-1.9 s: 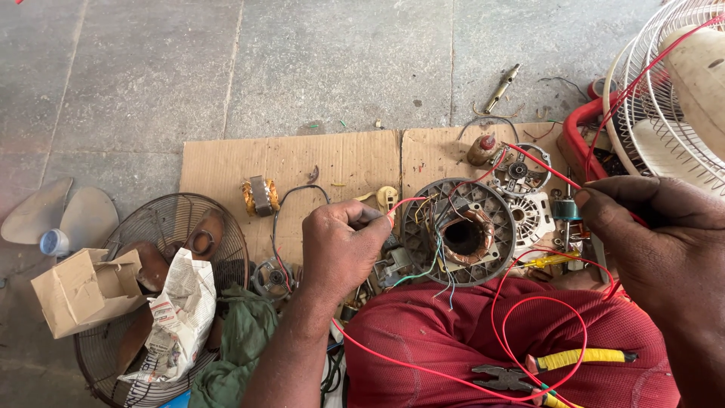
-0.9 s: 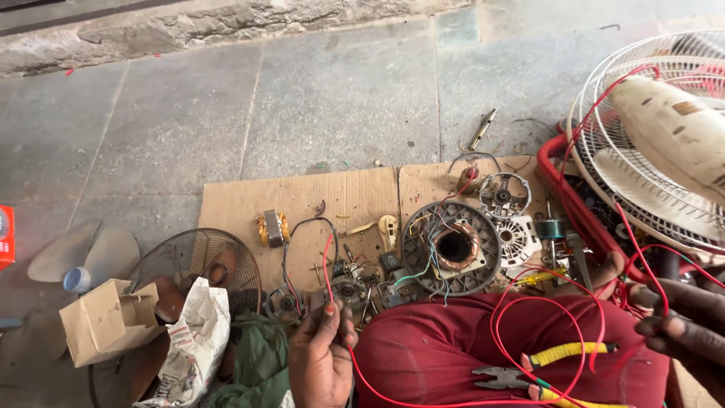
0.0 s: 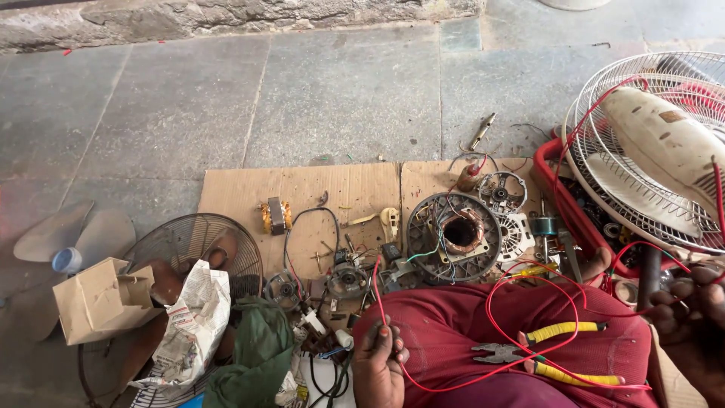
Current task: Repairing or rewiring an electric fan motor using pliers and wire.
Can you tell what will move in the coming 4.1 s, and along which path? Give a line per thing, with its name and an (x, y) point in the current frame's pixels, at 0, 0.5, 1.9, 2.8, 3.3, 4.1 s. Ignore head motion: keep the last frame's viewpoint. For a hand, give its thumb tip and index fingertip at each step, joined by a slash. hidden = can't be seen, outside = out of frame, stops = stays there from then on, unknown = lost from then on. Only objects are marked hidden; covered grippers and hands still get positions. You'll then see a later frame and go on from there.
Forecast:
red test lead wire: (381, 308) (379, 319) (383, 309) (377, 292) (385, 248) (396, 229)
red test lead wire: (721, 221) (706, 229) (611, 266) (632, 251) (674, 231) (535, 291)
left hand: (385, 332)/(385, 321) (385, 341)/(385, 331) (387, 327)/(392, 322) (369, 308)/(376, 313) (375, 263)/(379, 264) (387, 238)/(388, 241)
right hand: (709, 294)/(701, 290) (724, 296)/(719, 297) (633, 294)/(622, 280) (657, 282)/(647, 276) (697, 264)/(710, 279) (563, 304)/(567, 305)

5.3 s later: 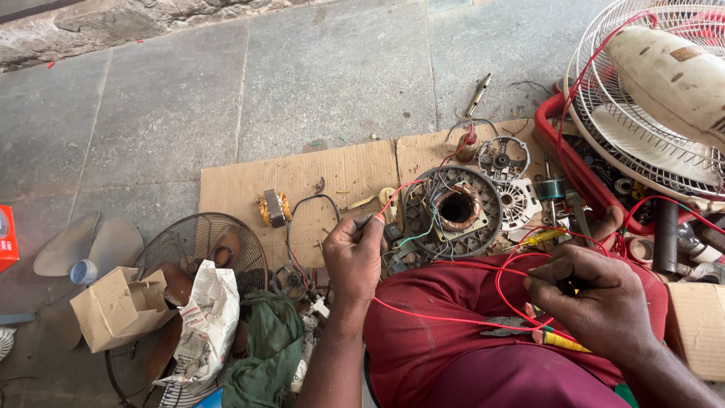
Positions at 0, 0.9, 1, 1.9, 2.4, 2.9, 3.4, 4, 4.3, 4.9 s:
red test lead wire: (384, 209) (383, 206) (384, 206) (384, 205) (381, 205) (381, 205) (380, 206) (381, 205) (381, 205) (349, 268)
red test lead wire: (510, 271) (507, 258) (508, 258) (539, 270) (535, 294) (527, 269) (481, 268) (478, 263) (515, 251) (568, 266)
left hand: (377, 219)/(381, 220) (377, 217)/(379, 218) (376, 217)/(380, 219) (376, 216)/(379, 218) (375, 216)/(379, 216) (375, 216)/(378, 217) (373, 216)/(375, 216) (373, 216)/(375, 215) (372, 215)/(375, 215) (337, 284)/(340, 283)
right hand: (533, 286)/(546, 291) (529, 275)/(550, 283) (529, 275)/(547, 281) (565, 284)/(575, 283) (568, 311)/(574, 306) (555, 286)/(560, 284) (506, 286)/(516, 285) (501, 277)/(512, 276) (542, 269)/(547, 265) (592, 278)/(597, 278)

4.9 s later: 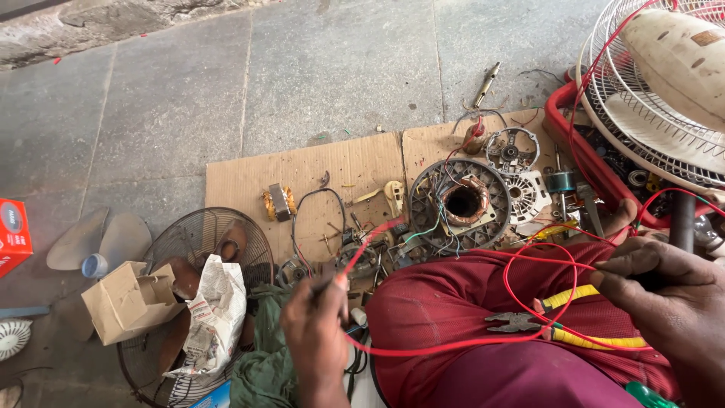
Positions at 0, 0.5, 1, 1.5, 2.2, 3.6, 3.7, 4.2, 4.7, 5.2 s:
red test lead wire: (350, 265) (341, 296) stops
red test lead wire: (572, 264) (579, 263) (609, 157) (584, 130) (583, 132) (542, 255) (546, 257) (541, 250) (537, 249) (513, 250)
left hand: (338, 281)/(342, 280) (330, 313)/(333, 315) (334, 312)/(337, 315) (335, 310)/(336, 311) (334, 309)/(337, 308) stops
right hand: (596, 277)/(601, 277) (602, 276)/(609, 278) (622, 194)/(624, 188) (606, 149)/(613, 145) (604, 150)/(610, 144) (568, 268)/(574, 262) (574, 269)/(581, 263) (566, 264)/(574, 257) (562, 261)/(569, 255) (538, 261)/(548, 262)

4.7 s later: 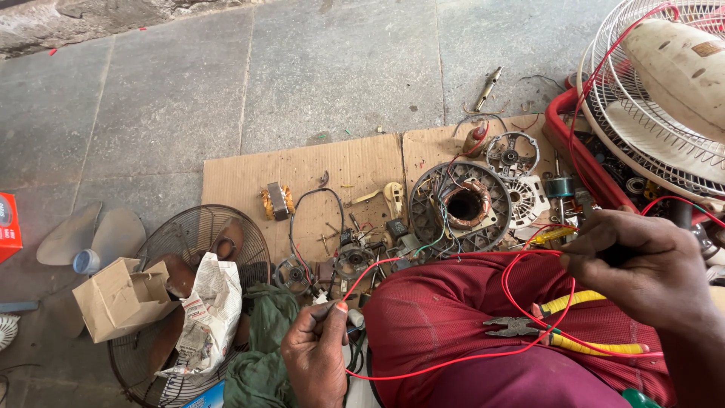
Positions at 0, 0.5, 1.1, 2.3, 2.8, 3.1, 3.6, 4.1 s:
red test lead wire: (544, 252) (520, 252) (555, 259) (546, 252) (566, 192) (542, 197) (534, 209) (525, 201)
right hand: (569, 264)/(576, 258) (545, 263)/(555, 265) (581, 270)/(585, 264) (570, 264)/(580, 262) (588, 206)/(591, 205) (565, 208)/(571, 208) (564, 223)/(566, 220) (548, 212)/(553, 212)

